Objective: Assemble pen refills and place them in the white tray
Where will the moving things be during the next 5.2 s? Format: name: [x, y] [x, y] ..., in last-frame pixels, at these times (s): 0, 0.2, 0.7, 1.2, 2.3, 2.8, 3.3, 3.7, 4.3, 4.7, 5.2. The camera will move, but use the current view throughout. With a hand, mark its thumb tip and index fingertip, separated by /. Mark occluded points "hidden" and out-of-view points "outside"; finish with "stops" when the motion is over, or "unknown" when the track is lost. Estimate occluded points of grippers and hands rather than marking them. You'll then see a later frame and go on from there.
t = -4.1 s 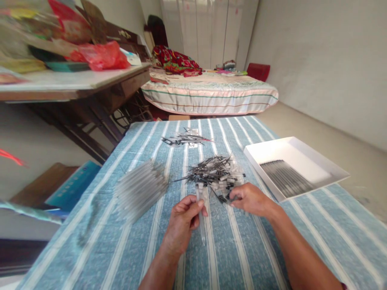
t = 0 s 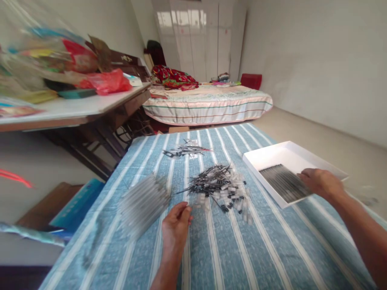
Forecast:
translucent pen barrel: hidden hidden hidden hidden [186, 211] [193, 213] [198, 216] [199, 212] [199, 211] [199, 211] [189, 214]
left hand: [189, 207]/[188, 204] [193, 209]/[192, 205] [183, 210]/[186, 207] [158, 218]/[159, 214] [190, 213]/[193, 208] [197, 215]/[201, 207] [200, 219]/[205, 209] [203, 218]/[204, 211] [205, 217]/[204, 210] [206, 217]/[206, 217] [190, 208]/[189, 200]
right hand: [298, 174]/[302, 179] [269, 180]/[267, 184] [215, 208]/[218, 212] [209, 212]/[212, 215] [216, 207]/[219, 209] [218, 205]/[217, 207] [218, 206]/[219, 210] [215, 202]/[219, 204] [213, 203]/[216, 206] [203, 214]/[205, 210] [226, 197]/[219, 192]

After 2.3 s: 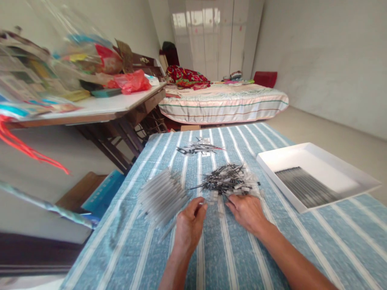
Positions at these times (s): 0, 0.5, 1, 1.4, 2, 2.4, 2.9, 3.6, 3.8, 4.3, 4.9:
translucent pen barrel: [200, 205] [208, 207] [212, 211] [213, 207] [213, 206] [214, 206] [205, 207] [205, 220] [208, 221] [214, 222] [219, 214]
left hand: [205, 207]/[207, 202] [211, 209]/[215, 202] [214, 213]/[219, 204] [217, 212]/[217, 206] [219, 212]/[217, 206] [220, 212]/[220, 212] [206, 202]/[205, 194] [208, 206]/[209, 194] [212, 206]/[213, 196] [219, 214]/[222, 199] [223, 216]/[225, 205]
right hand: [229, 204]/[232, 206] [231, 202]/[230, 204] [232, 203]/[232, 207] [229, 199]/[232, 201] [227, 200]/[230, 203] [217, 209]/[219, 206] [241, 195]/[233, 189] [235, 203]/[234, 206] [242, 204]/[240, 206] [239, 209]/[237, 210] [234, 204]/[234, 205]

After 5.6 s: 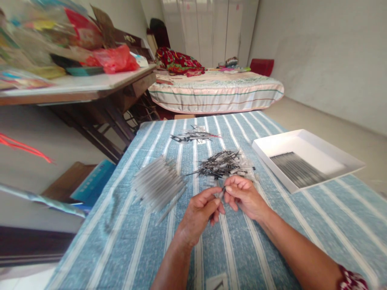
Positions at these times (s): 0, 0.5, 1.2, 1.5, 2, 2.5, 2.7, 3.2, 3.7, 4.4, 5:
translucent pen barrel: [219, 198] [218, 198] [219, 202] [220, 202] [221, 203] [220, 203] [221, 203] [221, 204] [219, 205] [203, 192] [198, 194]
left hand: [221, 200]/[223, 191] [220, 200]/[223, 193] [222, 206]/[227, 203] [222, 207]/[227, 205] [223, 209]/[228, 208] [223, 209]/[229, 209] [223, 208]/[227, 207] [223, 209]/[226, 206] [221, 209]/[221, 215] [211, 193]/[210, 197] [200, 186]/[198, 188]
right hand: [227, 188]/[226, 188] [225, 191]/[225, 192] [224, 197]/[227, 203] [224, 198]/[225, 199] [224, 196]/[233, 208] [223, 200]/[229, 205] [224, 197]/[229, 205] [225, 197]/[233, 207] [224, 195]/[231, 202] [236, 187]/[236, 191] [213, 201]/[216, 200]

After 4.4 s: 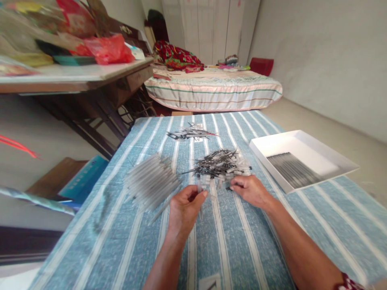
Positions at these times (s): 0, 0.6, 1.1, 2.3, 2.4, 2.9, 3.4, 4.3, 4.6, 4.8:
translucent pen barrel: [198, 192] [193, 194] [186, 190] [191, 191] [192, 191] [194, 192] [195, 191] [198, 189] [261, 166] [278, 157]
left hand: [207, 193]/[205, 197] [195, 186]/[193, 188] [186, 183]/[186, 187] [193, 187]/[191, 188] [195, 188]/[193, 188] [194, 186]/[193, 189] [195, 186]/[194, 190] [202, 184]/[200, 190] [198, 182]/[198, 186] [201, 184]/[202, 188]
right hand: [232, 187]/[232, 190] [209, 201]/[212, 199] [214, 201]/[212, 199] [212, 203]/[214, 205] [212, 204]/[214, 207] [209, 204]/[210, 203] [211, 201]/[209, 204] [209, 198]/[211, 202] [260, 165]/[257, 166] [288, 166]/[286, 169]

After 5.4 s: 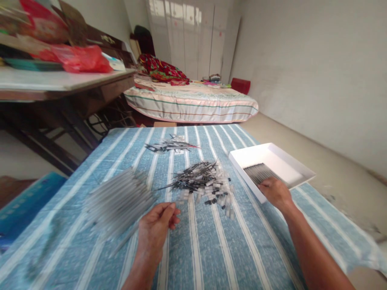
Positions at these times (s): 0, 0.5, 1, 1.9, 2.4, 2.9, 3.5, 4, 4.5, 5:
translucent pen barrel: hidden hidden [139, 219] [164, 211] [161, 212] [164, 216] [174, 218] [168, 213] [169, 212] [174, 215]
thin black pen refill: hidden hidden hidden hidden [195, 197] [184, 205] hidden hidden hidden hidden
left hand: [179, 205]/[178, 209] [170, 206]/[171, 210] [138, 224]/[140, 227] [162, 219]/[163, 224] [157, 220]/[165, 213] [162, 223]/[171, 219] [178, 223]/[179, 220] [172, 221]/[175, 199] [173, 219]/[177, 205] [177, 222]/[183, 210]
right hand: [261, 185]/[261, 192] [261, 185]/[262, 187] [203, 196]/[202, 200] [196, 194]/[195, 195] [203, 194]/[199, 195] [203, 199]/[198, 200] [195, 205]/[189, 196] [204, 203]/[196, 203] [210, 195]/[206, 197] [209, 207]/[210, 214]

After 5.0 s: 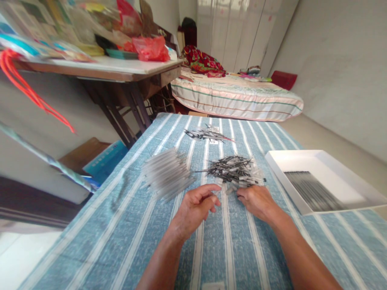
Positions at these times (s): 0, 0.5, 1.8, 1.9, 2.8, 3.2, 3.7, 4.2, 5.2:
translucent pen barrel: [215, 193] [220, 200] [220, 208] [220, 208] [219, 206] [219, 206] [219, 206] [217, 206] [221, 204]
left hand: [217, 199]/[222, 191] [220, 207]/[228, 198] [220, 214]/[228, 218] [220, 213]/[228, 218] [220, 213]/[226, 217] [220, 212]/[226, 213] [219, 212]/[225, 214] [221, 212]/[225, 215] [219, 209]/[218, 218]
right hand: [241, 196]/[241, 203] [232, 203]/[232, 199] [228, 211]/[226, 210] [228, 210]/[227, 207] [225, 202]/[229, 213] [225, 203]/[229, 212] [224, 202]/[229, 213] [224, 205]/[227, 211] [225, 200]/[231, 209]

